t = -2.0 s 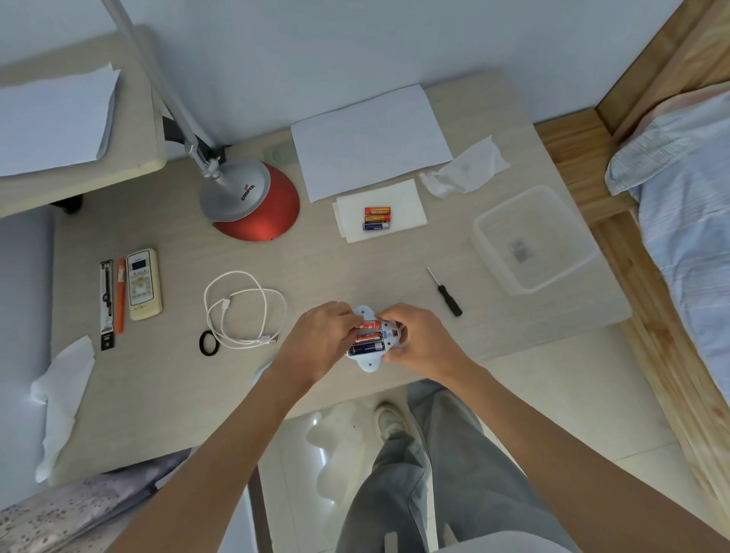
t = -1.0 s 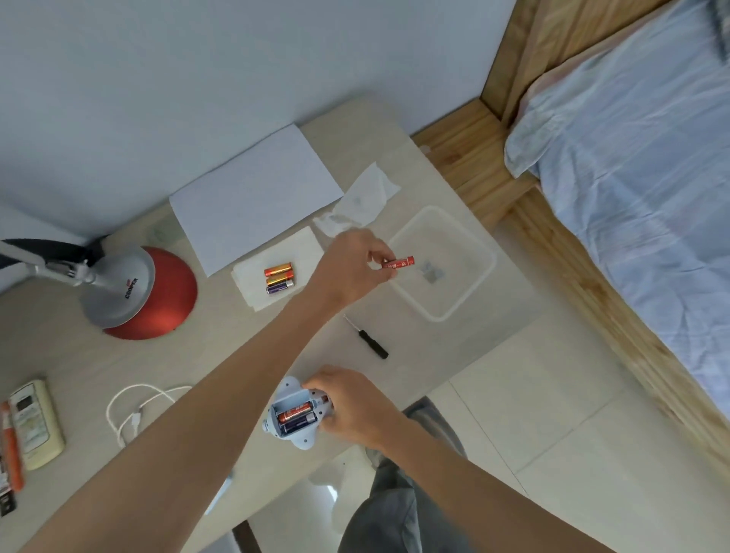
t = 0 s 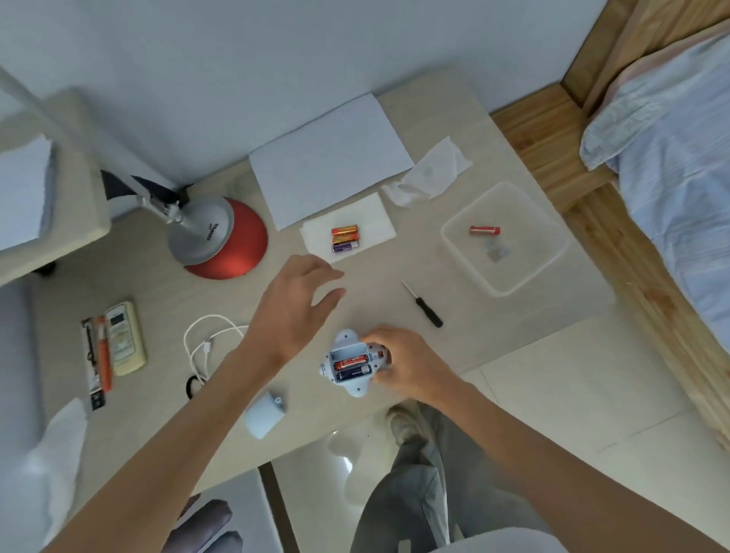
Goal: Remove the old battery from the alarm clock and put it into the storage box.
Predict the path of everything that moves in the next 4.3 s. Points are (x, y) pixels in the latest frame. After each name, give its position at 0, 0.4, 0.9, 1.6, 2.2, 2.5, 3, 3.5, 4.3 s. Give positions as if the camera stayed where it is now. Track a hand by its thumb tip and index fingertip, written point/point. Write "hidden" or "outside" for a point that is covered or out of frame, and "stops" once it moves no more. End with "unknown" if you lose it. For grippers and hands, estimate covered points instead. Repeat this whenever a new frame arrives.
left hand: (337, 291)/(336, 275) (343, 391)/(348, 346) (346, 389)/(364, 348) (347, 388)/(367, 346) (349, 391)/(366, 346) (351, 392)/(366, 350) (354, 391)/(366, 347) (354, 360)/(350, 347) (344, 355)/(345, 344)

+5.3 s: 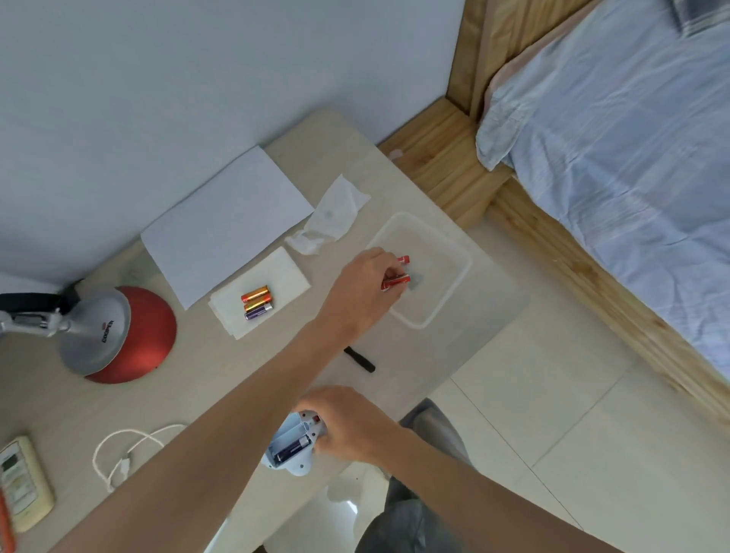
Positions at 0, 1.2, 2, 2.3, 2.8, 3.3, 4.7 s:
left hand: (402, 284)/(398, 281) (310, 328)/(304, 314) (301, 463)/(272, 416) (308, 455)/(278, 413) (311, 451)/(278, 409) stops
right hand: (327, 429)/(309, 416) (314, 434)/(298, 419) (308, 445)/(296, 420) (305, 449)/(294, 416) (309, 446)/(295, 414) (313, 443)/(294, 413) (332, 415)/(280, 439)

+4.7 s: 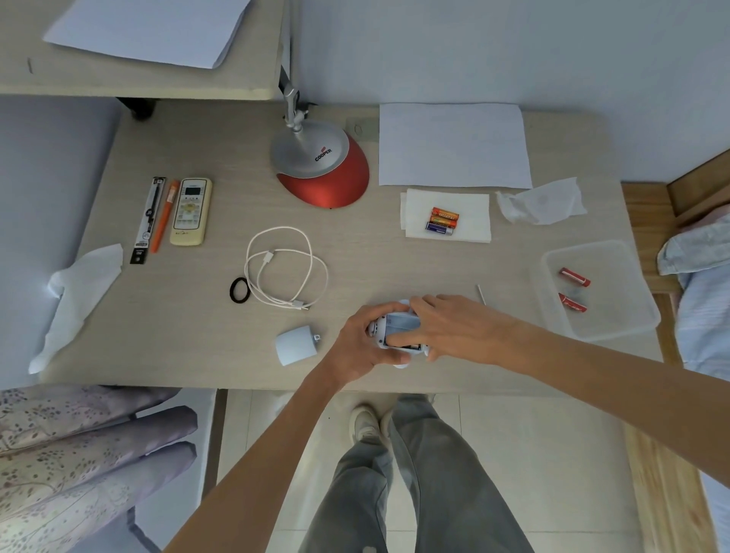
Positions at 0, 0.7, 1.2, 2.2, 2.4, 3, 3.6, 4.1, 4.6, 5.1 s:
right hand: (438, 348)/(398, 331) (434, 351)/(398, 338) (427, 348)/(393, 333) (436, 356)/(403, 336) (425, 362)/(394, 334) (444, 357)/(408, 344) (427, 359)/(399, 331) (402, 351)/(405, 336) (396, 349)/(401, 336) (393, 350)/(399, 338)

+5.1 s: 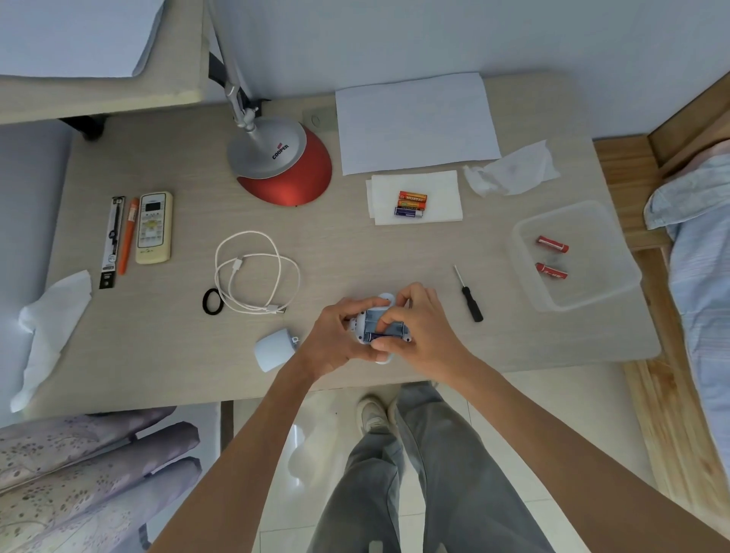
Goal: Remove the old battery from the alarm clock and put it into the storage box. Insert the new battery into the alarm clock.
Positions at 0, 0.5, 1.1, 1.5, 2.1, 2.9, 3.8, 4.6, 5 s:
dark blue battery: (386, 335) (468, 283) (587, 251) (572, 261) (574, 261) stops
dark blue battery: (408, 212) (408, 212) (408, 212) (408, 212) (408, 212) (408, 212) hidden (405, 222) (385, 234)
left hand: (388, 358)/(387, 302) (387, 355)/(380, 303) (381, 359)/(381, 306) (385, 357)/(381, 304) (389, 353)/(385, 302) (391, 355)/(386, 300) (405, 227)/(417, 210) (397, 221)/(404, 218) (384, 242)/(388, 231)
right hand: (372, 343)/(379, 330) (464, 289)/(472, 281) (576, 252)/(584, 256) (569, 263)/(575, 272) (529, 260)/(536, 248) (390, 346)/(396, 303) (388, 343)/(392, 303) stops

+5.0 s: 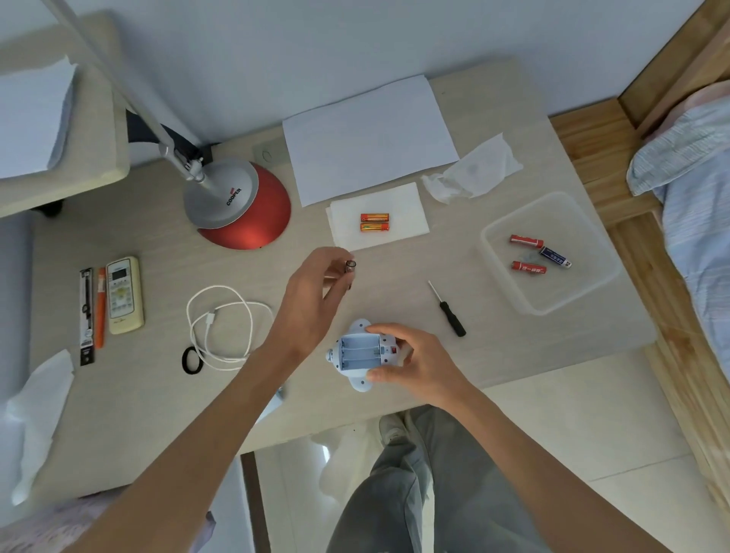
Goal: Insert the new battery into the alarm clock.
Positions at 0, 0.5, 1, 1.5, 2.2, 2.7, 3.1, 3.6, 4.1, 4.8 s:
dark blue battery: (348, 266) (354, 336) (349, 339) (357, 341) (360, 347) (359, 349) (365, 345) (364, 343) (366, 343) (373, 342)
orange and gold battery: (374, 217) (374, 217) (374, 217) (374, 217) (374, 217) (374, 217) (374, 217) (373, 220) (363, 220) (354, 352)
left hand: (348, 275)/(350, 263) (355, 338)/(364, 328) (357, 340)/(362, 329) (360, 355)/(363, 334) (369, 344)/(359, 329) (358, 317)/(344, 303) (368, 230)/(370, 213) (379, 232)/(382, 224) (373, 228)/(370, 216) (355, 354)/(365, 347)
right hand: (369, 371)/(370, 330) (369, 368)/(370, 327) (373, 368)/(372, 330) (376, 369)/(377, 331) (378, 372)/(377, 334) (382, 375)/(381, 336) stops

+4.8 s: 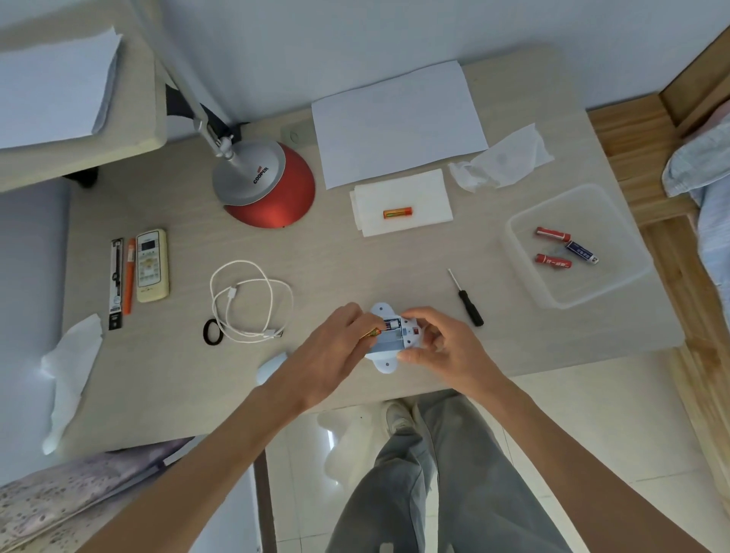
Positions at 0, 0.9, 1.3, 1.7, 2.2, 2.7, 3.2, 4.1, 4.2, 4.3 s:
orange and gold battery: (371, 333) (389, 333) (390, 335) (384, 335) stops
orange and gold battery: (397, 212) (397, 212) (397, 212) (397, 212) (397, 212) (404, 214) (389, 315) (397, 348) (398, 348) hidden
left hand: (371, 334)/(381, 329) (388, 340)/(388, 331) (395, 339)/(392, 329) (364, 256)/(365, 247) (396, 218)/(407, 199) (388, 216)/(401, 207) (385, 316)/(394, 307) (391, 342)/(388, 323) (396, 344)/(379, 305) (405, 346)/(371, 302)

